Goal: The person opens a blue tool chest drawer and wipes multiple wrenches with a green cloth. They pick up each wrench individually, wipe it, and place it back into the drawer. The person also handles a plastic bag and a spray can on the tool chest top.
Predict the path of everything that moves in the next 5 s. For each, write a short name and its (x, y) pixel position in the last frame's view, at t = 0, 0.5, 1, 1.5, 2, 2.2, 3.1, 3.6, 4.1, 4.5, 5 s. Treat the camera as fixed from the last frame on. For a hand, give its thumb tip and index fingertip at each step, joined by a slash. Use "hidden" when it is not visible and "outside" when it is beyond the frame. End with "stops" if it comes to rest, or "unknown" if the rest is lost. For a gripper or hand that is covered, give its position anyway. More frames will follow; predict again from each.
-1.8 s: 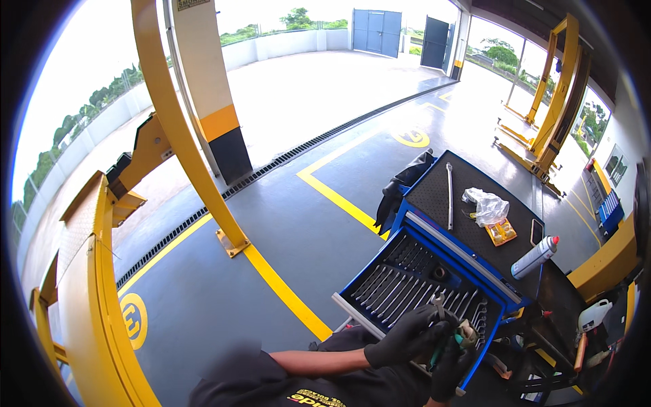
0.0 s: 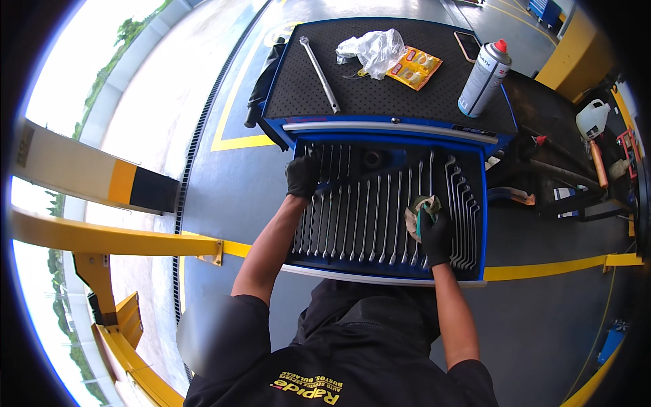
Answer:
green and khaki cloth: (421, 216) (422, 217) (421, 217) (421, 215) (417, 215) (416, 213) (408, 220) (424, 236) (388, 261) (409, 261) (381, 282)
short silver open-end wrench: hidden hidden (304, 165) (304, 165) (305, 162) (302, 166) (398, 268) (408, 290) (420, 262) (422, 280) (333, 273)
left hand: (313, 161)/(312, 157) (319, 162)/(318, 150) (315, 176)/(314, 158) (313, 182)/(305, 183) (317, 182)/(303, 180) (315, 179)/(299, 176) (393, 269)/(388, 262) (389, 292)/(379, 291) (382, 298)/(384, 291) (391, 298)/(384, 295) (357, 267)/(382, 259)
right hand: (424, 209)/(429, 204) (424, 209)/(429, 205) (425, 210)/(429, 205) (424, 209)/(430, 204) (421, 209)/(427, 204) (418, 208)/(425, 204) (423, 218)/(422, 200) (452, 235)/(434, 219) (410, 265)/(411, 246) (419, 276)/(420, 255) (367, 289)/(366, 271)

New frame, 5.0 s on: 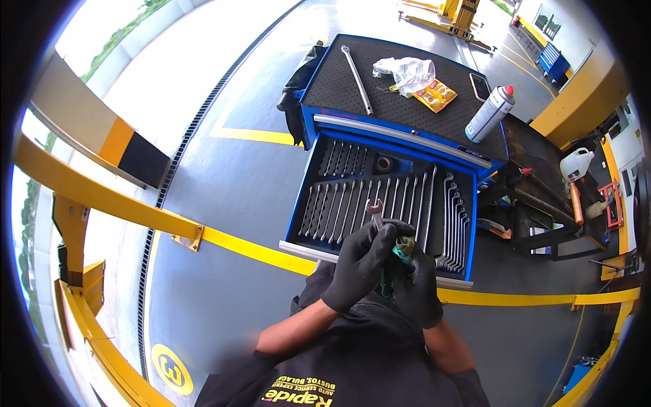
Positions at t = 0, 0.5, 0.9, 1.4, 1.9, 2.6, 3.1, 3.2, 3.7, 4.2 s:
green and khaki cloth: (401, 254) (389, 243) (421, 244) (420, 247) (420, 246) (420, 245) (423, 245) (425, 246) (424, 241) (433, 234)
short silver open-end wrench: (380, 226) (368, 214) (317, 153) (325, 152) (328, 150) (324, 157) stops
left hand: (391, 231)/(406, 231) (367, 218)/(380, 225) (317, 154)/(314, 149) (325, 151)/(322, 146) (327, 158)/(328, 146) (311, 168)/(317, 157) (300, 213)/(297, 210) (297, 233)/(292, 233) (301, 233)/(293, 232) (300, 220)/(296, 227)
right hand: (389, 259)/(388, 244) (383, 249)/(390, 233) (421, 240)/(428, 237) (421, 241)/(429, 236) (420, 242)/(429, 237) (421, 240)/(429, 234) (424, 239)/(431, 233) (424, 238)/(430, 233) (422, 234)/(430, 229) (451, 225)/(439, 219)

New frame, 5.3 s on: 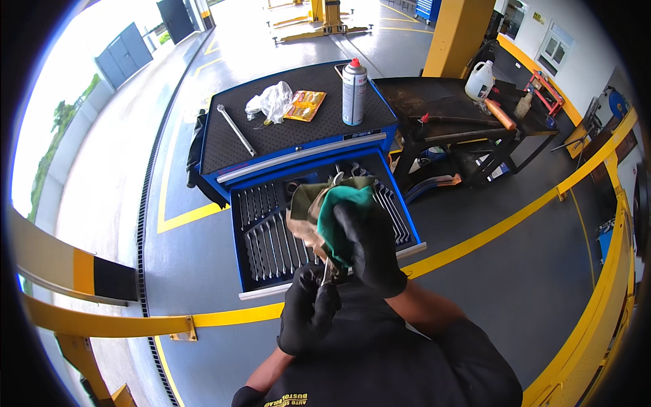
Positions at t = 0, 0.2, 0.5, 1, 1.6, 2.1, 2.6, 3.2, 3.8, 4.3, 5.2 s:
green and khaki cloth: (328, 216) (335, 198) (321, 229) (319, 228) (349, 215) (353, 224) (334, 244) (315, 258) (309, 264) (314, 282) (314, 267)
medium silver open-end wrench: (329, 254) (335, 249) (328, 237) (328, 232) (343, 245) (358, 252) (344, 229) (312, 232) (267, 259) (282, 269) (264, 270)
left hand: (325, 287)/(329, 279) (328, 290)/(331, 288) (324, 291)/(328, 285) (333, 290)/(335, 284) (323, 290)/(326, 284) (348, 291)/(349, 289) (332, 284)/(333, 283) (274, 261)/(286, 249) (252, 254)/(272, 241) (263, 258)/(283, 253) (247, 265)/(261, 263)
right hand: (335, 217)/(333, 196) (349, 208)/(346, 180) (328, 235)/(324, 210) (329, 230)/(323, 216) (357, 216)/(356, 203) (355, 231)/(362, 204) (335, 246)/(336, 221) (320, 253)/(311, 245) (307, 273)/(301, 251) (311, 287)/(306, 272) (313, 280)/(309, 260)

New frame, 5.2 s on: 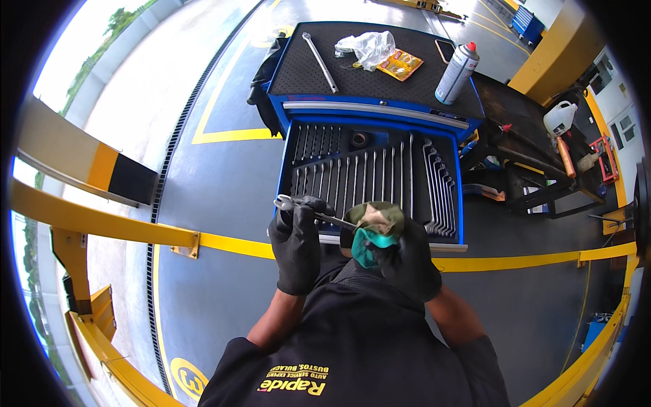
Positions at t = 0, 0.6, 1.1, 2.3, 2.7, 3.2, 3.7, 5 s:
green and khaki cloth: (373, 230) (359, 238) (365, 235) (377, 215) (370, 223) (410, 181) (409, 217) (435, 202)
medium silver open-end wrench: (320, 216) (337, 221) (341, 207) (335, 179) (349, 177) (298, 183) (416, 206) (426, 228)
left hand: (300, 204)/(316, 206) (322, 206)/(337, 208) (335, 200)/(347, 205) (333, 172)/(355, 181) (346, 173)/(363, 176) (313, 194)/(332, 212) (405, 254)/(407, 249) (404, 262)/(407, 259)
right hand: (367, 243)/(371, 220) (359, 247)/(362, 226) (363, 243)/(363, 224) (376, 220)/(382, 189) (368, 228)/(371, 199) (412, 207)/(402, 180) (426, 218)/(431, 188) (437, 203)/(432, 187)

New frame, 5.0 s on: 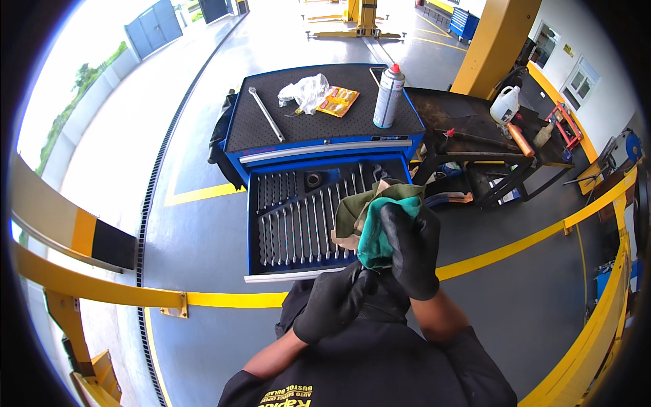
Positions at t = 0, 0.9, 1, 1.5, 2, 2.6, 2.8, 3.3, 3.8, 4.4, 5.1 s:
green and khaki cloth: (374, 220) (347, 231) (358, 236) (316, 266) (377, 236) (378, 235) (377, 235) (378, 235) (378, 233) (379, 235) (363, 229)
medium silver open-end wrench: (374, 244) (363, 215) (374, 211) (271, 237) (257, 237) stops
medium silver open-end wrench: (266, 228) (266, 228) (266, 228) (266, 228) (266, 228) (266, 228) (266, 228) (266, 228) (266, 228) (266, 228) (273, 245)
left hand: (365, 279)/(368, 276) (340, 260)/(345, 264) (314, 246)/(327, 243) (251, 223)/(268, 216) (256, 233)/(252, 225) (259, 239)/(257, 238) (260, 238)/(258, 233) (253, 243)/(255, 225) (253, 248)/(259, 228) (254, 252)/(258, 235) (259, 263)/(248, 262)
right hand: (375, 220)/(370, 207) (355, 232)/(349, 225) (356, 231)/(350, 223) (314, 271)/(312, 252) (375, 229)/(382, 225) (376, 229)/(381, 223) (376, 229)/(381, 224) (376, 230)/(381, 223) (376, 228)/(380, 222) (374, 229)/(380, 225) (363, 224)/(367, 218)

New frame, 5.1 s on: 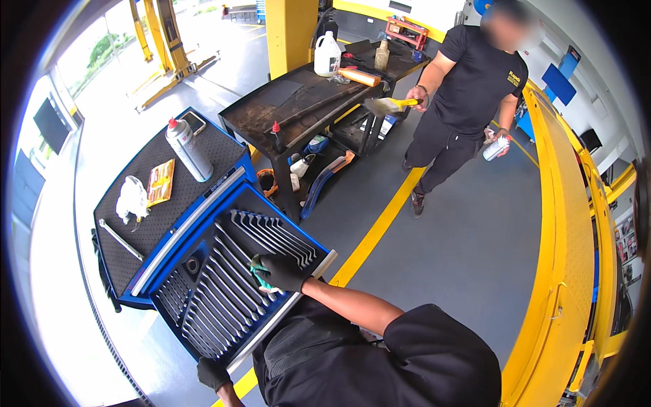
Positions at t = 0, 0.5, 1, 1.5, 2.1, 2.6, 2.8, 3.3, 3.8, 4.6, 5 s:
green and khaki cloth: (261, 275) (264, 264) (212, 302) (211, 318) (233, 284) (258, 336) (242, 310) (222, 300) (215, 361) (216, 341) (230, 361)
medium silver open-end wrench: (203, 348) (197, 349) (199, 296) (205, 319) (255, 332) (250, 357) (253, 351) (247, 345) (199, 321) (199, 300) (186, 363)
left hand: (218, 357)/(210, 363) (204, 355)/(203, 363) (238, 329)/(235, 325) (263, 347)/(258, 340) (266, 360)/(264, 353) (253, 364)/(252, 350) (264, 372)/(264, 359) (253, 374)/(259, 358) (239, 377)/(242, 361) (230, 354)/(216, 345) (176, 364)/(183, 346)
right hand: (257, 271)/(257, 262) (257, 259)/(260, 254) (211, 304)/(201, 282) (209, 313)/(197, 289) (230, 298)/(222, 265) (246, 359)/(233, 327) (243, 322)/(239, 289) (208, 319)/(205, 282) (213, 350)/(203, 321) (223, 346)/(208, 329) (236, 367)/(216, 354)

